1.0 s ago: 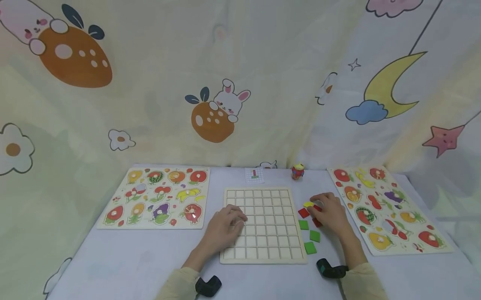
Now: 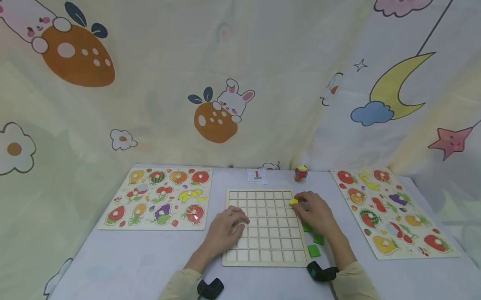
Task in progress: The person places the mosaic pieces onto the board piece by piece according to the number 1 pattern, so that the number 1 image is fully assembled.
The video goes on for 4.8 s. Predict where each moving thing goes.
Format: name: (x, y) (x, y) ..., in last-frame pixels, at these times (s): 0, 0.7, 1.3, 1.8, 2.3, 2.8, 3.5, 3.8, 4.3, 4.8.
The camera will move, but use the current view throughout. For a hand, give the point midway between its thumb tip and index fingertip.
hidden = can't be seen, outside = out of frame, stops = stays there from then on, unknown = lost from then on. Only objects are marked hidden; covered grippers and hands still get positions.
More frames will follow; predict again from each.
yellow square tile: (294, 202) (275, 200) (253, 200) stops
red square tile: (320, 212) (320, 212) (320, 212) (320, 212) (320, 212) (320, 212) (320, 212) (320, 212) (316, 209) (305, 206)
right hand: (296, 203) (277, 202) (255, 202) (254, 205) (264, 202) (295, 202) (321, 215) (321, 216) (317, 212) (306, 208)

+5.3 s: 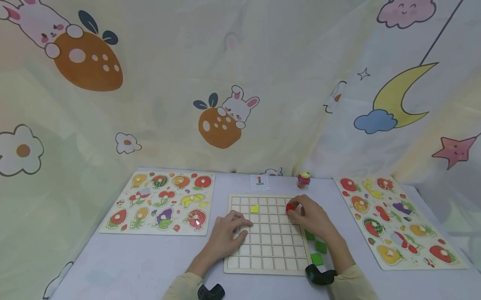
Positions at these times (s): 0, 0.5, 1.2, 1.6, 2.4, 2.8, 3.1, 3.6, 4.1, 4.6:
red square tile: (291, 207) (278, 207) (266, 208) stops
right hand: (291, 211) (278, 209) (266, 211) (263, 211) (266, 209) (284, 210) (302, 213) (321, 226) (324, 235) (325, 234)

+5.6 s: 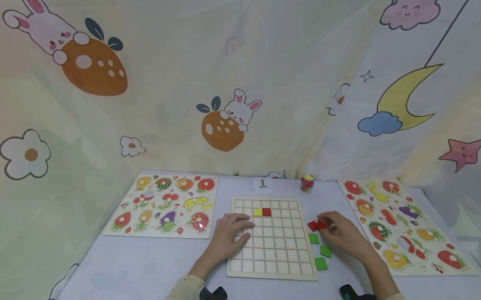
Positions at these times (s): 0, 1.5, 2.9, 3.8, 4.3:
red square tile: (321, 224) (287, 218) (268, 220) stops
right hand: (321, 226) (286, 220) (268, 221) (299, 219) (312, 222)

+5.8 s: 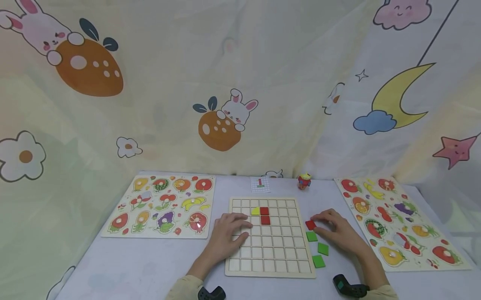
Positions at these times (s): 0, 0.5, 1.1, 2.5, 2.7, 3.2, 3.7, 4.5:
red square tile: (310, 225) (312, 220) (296, 221) (272, 227) (270, 228) (268, 229) stops
right hand: (315, 226) (316, 223) (300, 224) (274, 230) (273, 231) stops

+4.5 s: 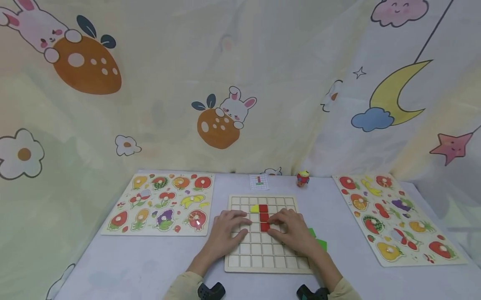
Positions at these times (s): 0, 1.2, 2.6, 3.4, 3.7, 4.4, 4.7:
green square tile: (312, 232) (312, 232) (311, 233) (303, 230) (294, 231) (268, 236) (262, 237)
right hand: (269, 229) (306, 229) (313, 236) (306, 232) (297, 233) (271, 238) (264, 240)

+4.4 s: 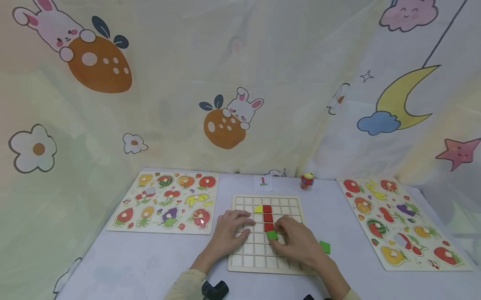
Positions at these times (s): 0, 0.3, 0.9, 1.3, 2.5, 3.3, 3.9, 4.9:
green square tile: (272, 236) (266, 237) (258, 239) stops
green square tile: (325, 247) (325, 247) (325, 247) (325, 247) (325, 247) (325, 247) (325, 247) (317, 241)
right hand: (274, 239) (268, 240) (260, 242) (262, 240) (289, 232) (325, 240) (324, 251) (317, 241)

